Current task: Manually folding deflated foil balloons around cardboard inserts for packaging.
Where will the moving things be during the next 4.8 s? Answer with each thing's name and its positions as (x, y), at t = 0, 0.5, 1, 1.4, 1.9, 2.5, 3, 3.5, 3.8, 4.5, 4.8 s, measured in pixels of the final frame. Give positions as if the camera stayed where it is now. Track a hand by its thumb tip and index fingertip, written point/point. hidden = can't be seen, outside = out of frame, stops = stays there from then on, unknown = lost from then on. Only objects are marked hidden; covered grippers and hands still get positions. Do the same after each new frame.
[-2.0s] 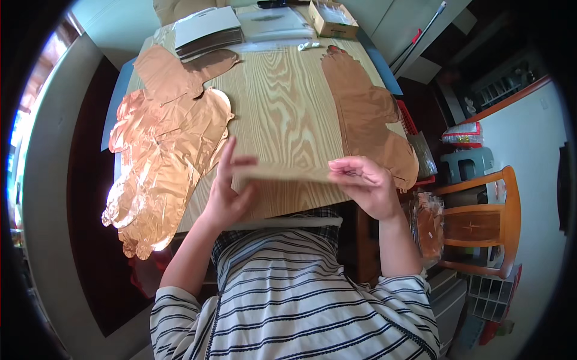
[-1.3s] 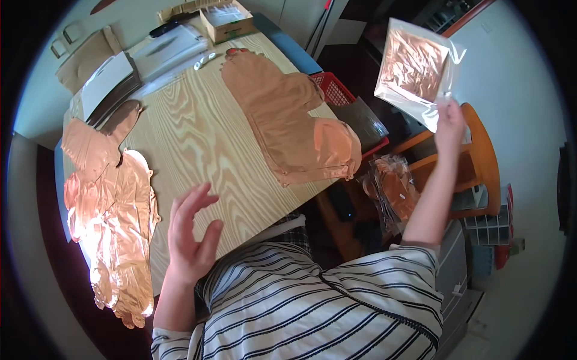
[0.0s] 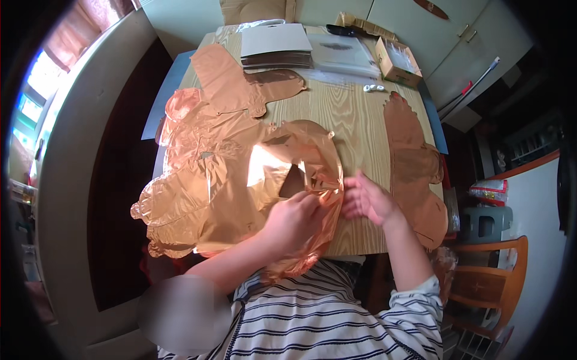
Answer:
copper foil letter A balloon: (275, 184) (319, 171) (262, 185) stops
long copper foil letter balloon: (413, 171) (413, 171) (405, 170) (408, 168) (474, 183) (492, 291) (405, 139) (319, 165) (315, 167) (322, 160) (322, 160)
left hand: (323, 210)/(314, 210) (299, 184)/(302, 154) (326, 178)/(334, 151) (379, 128)/(375, 120) (399, 153)/(394, 130) (402, 187)/(408, 149) (339, 152)/(345, 132) (259, 129)/(258, 122) (259, 123)/(261, 115) (261, 116)/(261, 109) (259, 114)/(259, 109)
right hand: (351, 179)/(340, 189) (353, 165)/(364, 146) (397, 122)/(406, 126) (408, 123)/(407, 126) (480, 187)/(485, 177) (514, 269)/(521, 263) (370, 91)/(370, 93) (309, 105)/(317, 108) (319, 138)/(321, 118) (277, 117)/(276, 110) (267, 115)/(265, 104)

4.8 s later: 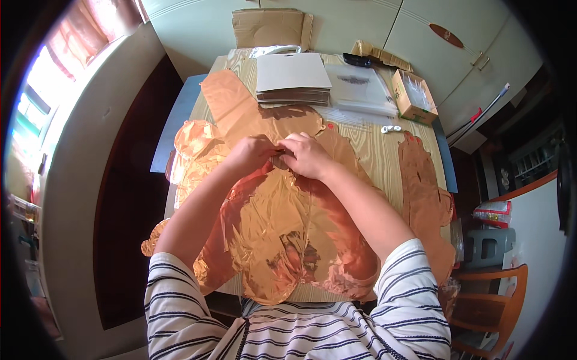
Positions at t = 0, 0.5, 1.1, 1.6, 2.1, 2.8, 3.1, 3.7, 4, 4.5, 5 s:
angular copper foil letter balloon: (251, 119) (251, 117) (252, 117) (253, 115) (234, 92) (269, 92) (348, 123) (359, 247) (351, 240) (348, 238) (347, 248)
left hand: (274, 156)/(275, 150) (274, 142)/(275, 134) (274, 143)/(267, 139) (268, 137)/(270, 128) (207, 73)/(211, 71) (254, 85)/(256, 74) (311, 248)/(325, 238) (315, 270)/(321, 242) (310, 268)/(319, 239) (298, 255)/(307, 236) (320, 256)/(330, 239)
right hand: (283, 156)/(280, 145) (281, 143)/(282, 142) (283, 139)/(283, 135) (276, 154)/(279, 146) (272, 161)/(282, 130) (280, 100)/(281, 48) (395, 99)/(396, 99) (371, 287)/(371, 279) (363, 293)/(362, 286) (360, 294)/(358, 287) (362, 306)/(363, 294)

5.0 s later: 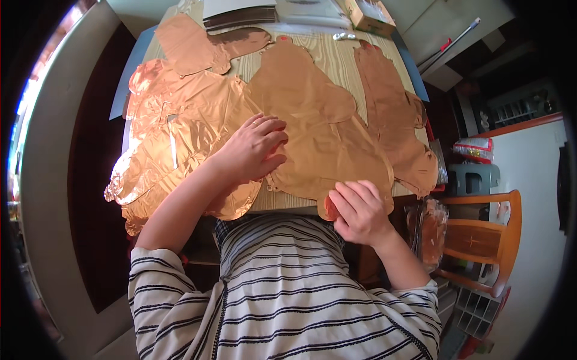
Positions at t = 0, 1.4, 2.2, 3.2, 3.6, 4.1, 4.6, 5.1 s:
angular copper foil letter balloon: (307, 139) (312, 144) (313, 142) (304, 137) (300, 133) (299, 125) stops
left hand: (280, 156)/(287, 134) (286, 167)/(295, 140) (297, 157)/(304, 134) (297, 161)/(330, 140) (286, 157)/(327, 141) (315, 153)/(330, 143) (312, 160)/(329, 148) (329, 169)/(326, 148)
right hand: (339, 211)/(336, 194) (358, 198)/(350, 206) (358, 199)/(349, 204) (343, 180)/(345, 167) (323, 182)/(329, 153) (322, 183)/(329, 153) (324, 210)/(331, 178) (336, 204)/(334, 185)

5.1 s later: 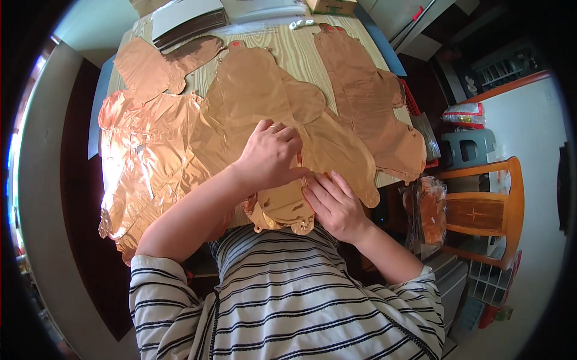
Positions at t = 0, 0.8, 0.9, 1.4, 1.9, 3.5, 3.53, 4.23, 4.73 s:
copper foil letter A balloon: (225, 144) (225, 144) (225, 144) (225, 144) (225, 144) (225, 144) (225, 144) (274, 150) (249, 154)
long copper foil letter balloon: (308, 112) (308, 112) (308, 112) (294, 109) (278, 111) (274, 128) (276, 128) (268, 129) hidden
left hand: (303, 171)/(296, 150) (275, 139)/(269, 118) (272, 142)/(268, 120) (274, 143)/(265, 122) (275, 142)/(265, 120) (285, 173)/(277, 120) (284, 173)/(277, 120) (283, 173)/(274, 123) (267, 170)/(265, 122)
right hand: (315, 207)/(310, 188) (312, 213)/(313, 174) (319, 162)/(325, 135) (296, 97)/(304, 99) (287, 109)/(284, 89) (287, 117)/(276, 91) (287, 116)/(277, 89) (361, 188)/(365, 196) (298, 155)/(297, 149)

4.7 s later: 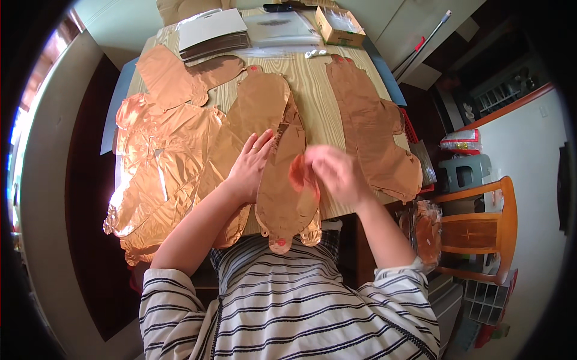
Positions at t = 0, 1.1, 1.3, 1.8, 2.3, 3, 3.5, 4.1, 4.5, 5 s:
copper foil letter A balloon: (275, 162) (274, 167) (277, 165) (270, 166) (256, 170) (275, 158) (272, 155) (274, 155) (274, 151) (270, 152)
left hand: (277, 186)/(279, 141) (295, 129)/(300, 115) (295, 120)/(296, 105) (293, 110)/(293, 94) (219, 244)/(226, 257) (291, 234)/(292, 225) (264, 190)/(264, 157) (258, 179)/(255, 145) (250, 164)/(251, 138) (238, 122)/(234, 104)
right hand: (310, 172)/(308, 167) (284, 166)/(294, 131) unknown

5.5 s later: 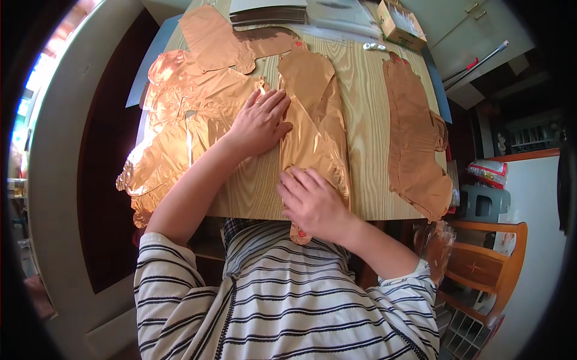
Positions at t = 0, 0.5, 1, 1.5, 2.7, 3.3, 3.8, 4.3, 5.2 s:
left hand: (289, 126)/(285, 97) (292, 127)/(288, 97) (298, 152)/(290, 110) (308, 161)/(297, 115) (305, 112)/(286, 75) (305, 113)/(285, 76) (303, 111)/(287, 74) (341, 141)/(345, 111) (305, 118)/(299, 85)
right hand: (286, 213)/(281, 186) (308, 171)/(309, 145) (328, 149)/(332, 118) (329, 151)/(340, 118) (283, 220)/(286, 190) (283, 228)/(289, 196) (323, 169)/(337, 138) (319, 172)/(335, 140) (337, 153)/(341, 122)

